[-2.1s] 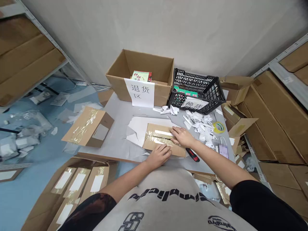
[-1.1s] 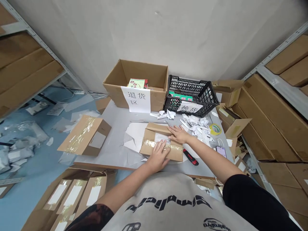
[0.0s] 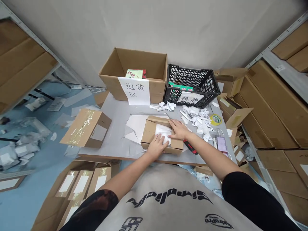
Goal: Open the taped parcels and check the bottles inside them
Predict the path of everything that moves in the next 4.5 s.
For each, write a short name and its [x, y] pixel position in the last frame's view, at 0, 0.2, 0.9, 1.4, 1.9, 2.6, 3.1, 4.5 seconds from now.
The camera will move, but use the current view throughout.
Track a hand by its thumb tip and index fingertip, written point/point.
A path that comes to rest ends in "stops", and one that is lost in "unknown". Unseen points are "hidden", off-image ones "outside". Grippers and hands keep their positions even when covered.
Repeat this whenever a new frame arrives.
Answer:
left hand: [164, 152]/[168, 143] [165, 146]/[168, 142] [168, 146]/[164, 140] [152, 142]/[160, 129] [150, 142]/[157, 119] [151, 143]/[161, 121] [151, 143]/[159, 130] [152, 144]/[153, 135]
right hand: [168, 138]/[169, 121] [170, 135]/[168, 121] [173, 137]/[174, 135] [193, 136]/[189, 134] [185, 145]/[183, 128] [178, 152]/[177, 131] [162, 138]/[165, 127] unknown

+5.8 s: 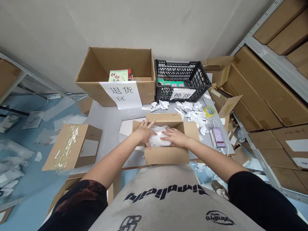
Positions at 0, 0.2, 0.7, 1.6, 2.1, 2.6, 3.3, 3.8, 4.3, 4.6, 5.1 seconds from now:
small taped cardboard parcel: [166, 140] [166, 140] [166, 140] [166, 140] [166, 139] [166, 140] [165, 138] [168, 135] [173, 135] stops
white packing sheet: [159, 137] [159, 137] [159, 130] [175, 109] [214, 115] stops
green product box: hidden hidden [162, 142] [162, 142] [162, 142] [158, 139] [162, 138] [178, 125] [177, 124] [176, 119] [169, 126]
left hand: [149, 151]/[156, 136] [148, 151]/[157, 134] [149, 150]/[159, 133] [148, 151]/[158, 133] [150, 151]/[156, 133] [149, 151]/[155, 134] [151, 150]/[156, 126] [156, 145]/[156, 118] [172, 135]/[171, 118] [177, 134]/[169, 115] [165, 128]/[163, 118]
right hand: [171, 147]/[161, 139] [168, 143]/[159, 138] [164, 134]/[163, 131] [187, 110]/[188, 107] [185, 111]/[186, 107] [168, 144]/[162, 134] [176, 140]/[171, 131] [195, 128]/[190, 118] [187, 118]/[176, 117] [179, 128]/[182, 105] [169, 129]/[179, 114]

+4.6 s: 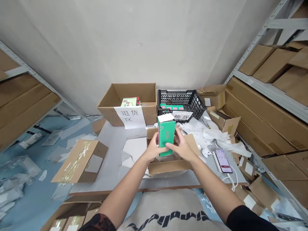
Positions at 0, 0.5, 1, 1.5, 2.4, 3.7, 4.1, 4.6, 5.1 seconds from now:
green product box: [167, 135] [161, 141] [161, 142] [170, 148] [175, 151] [166, 151] [168, 150] [168, 145] [163, 142]
left hand: [170, 149]/[165, 133] [159, 143]/[159, 136] [157, 143]/[159, 133] [168, 151]/[171, 145] [174, 163]/[168, 146] [157, 149]/[158, 143] [160, 149]/[159, 141] [162, 147]/[160, 137] [164, 146]/[158, 134]
right hand: [170, 143]/[173, 124] [163, 144]/[172, 132] [161, 155]/[171, 132] [174, 160]/[173, 145] [172, 159]/[169, 147] [179, 164]/[188, 169] [174, 160]/[177, 150] [174, 151]/[175, 142] [175, 150]/[172, 138]

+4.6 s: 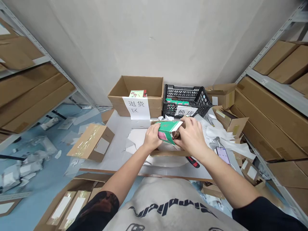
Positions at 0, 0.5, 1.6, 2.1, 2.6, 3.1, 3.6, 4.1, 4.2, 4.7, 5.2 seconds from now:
green product box: [169, 132] [165, 129] [142, 127] [126, 138] [122, 147] stops
light blue bottle with steel lid: [176, 134] [174, 130] [164, 149] [150, 153] [135, 142] [133, 138] [129, 140] [130, 139] [129, 140] [132, 142] [134, 144]
left hand: [163, 135]/[162, 125] [166, 135]/[161, 123] [137, 130]/[134, 122] [127, 148]/[118, 141] [136, 150]/[141, 136] [135, 145]/[133, 137] [126, 145]/[131, 136] [128, 148]/[126, 136] [125, 146]/[126, 136] [128, 148]/[129, 136] [134, 148]/[132, 140]
right hand: [174, 137]/[176, 129] [175, 135]/[173, 123] [167, 144]/[169, 129] [149, 157]/[151, 137] [132, 128]/[138, 124] [126, 141]/[135, 134] [128, 139]/[136, 134] [126, 142]/[137, 133] [127, 142]/[136, 135] [128, 143]/[138, 135] [130, 145]/[140, 136]

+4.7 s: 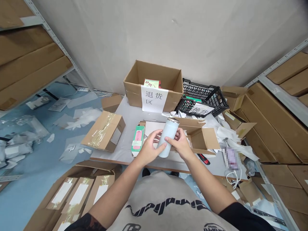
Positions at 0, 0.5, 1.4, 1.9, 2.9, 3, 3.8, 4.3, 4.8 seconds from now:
light blue bottle with steel lid: [168, 138] [168, 140] [175, 139] [178, 138] [178, 139] [179, 140] [181, 141] [187, 151] [182, 149]
left hand: [166, 144]/[163, 131] [169, 144]/[164, 135] [174, 141]/[174, 135] [174, 141]/[172, 134] [179, 144]/[174, 134] [179, 146]/[174, 134] [180, 148]/[177, 134] [178, 153]/[183, 139] [182, 144]/[177, 148]
right hand: [167, 139]/[172, 131] [166, 140]/[172, 132] [180, 137]/[182, 135] [179, 138]/[183, 134] [180, 140]/[181, 134] [178, 140]/[181, 134] [181, 147]/[182, 135] [185, 160]/[189, 142] [184, 140]/[182, 142]

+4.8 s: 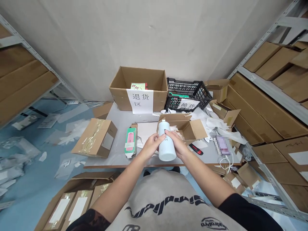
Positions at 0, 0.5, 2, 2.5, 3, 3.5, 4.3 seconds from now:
green product box: [130, 141] [130, 141] [131, 140] [133, 134] [128, 130] [132, 143] [134, 143]
light blue bottle with steel lid: [166, 141] [168, 135] [147, 133] [148, 133] [144, 140] [144, 150] [136, 141]
left hand: [165, 135]/[162, 141] [169, 141]/[166, 129] [135, 140]/[126, 134] [131, 132]/[128, 132] [130, 134]/[127, 134] [136, 151]/[127, 146] [138, 151]/[128, 147]
right hand: [166, 131]/[166, 134] [168, 136]/[170, 128] [145, 135]/[148, 127] [146, 133]/[150, 126] [145, 136]/[147, 132] [144, 147]/[145, 142] [135, 140]/[131, 133]

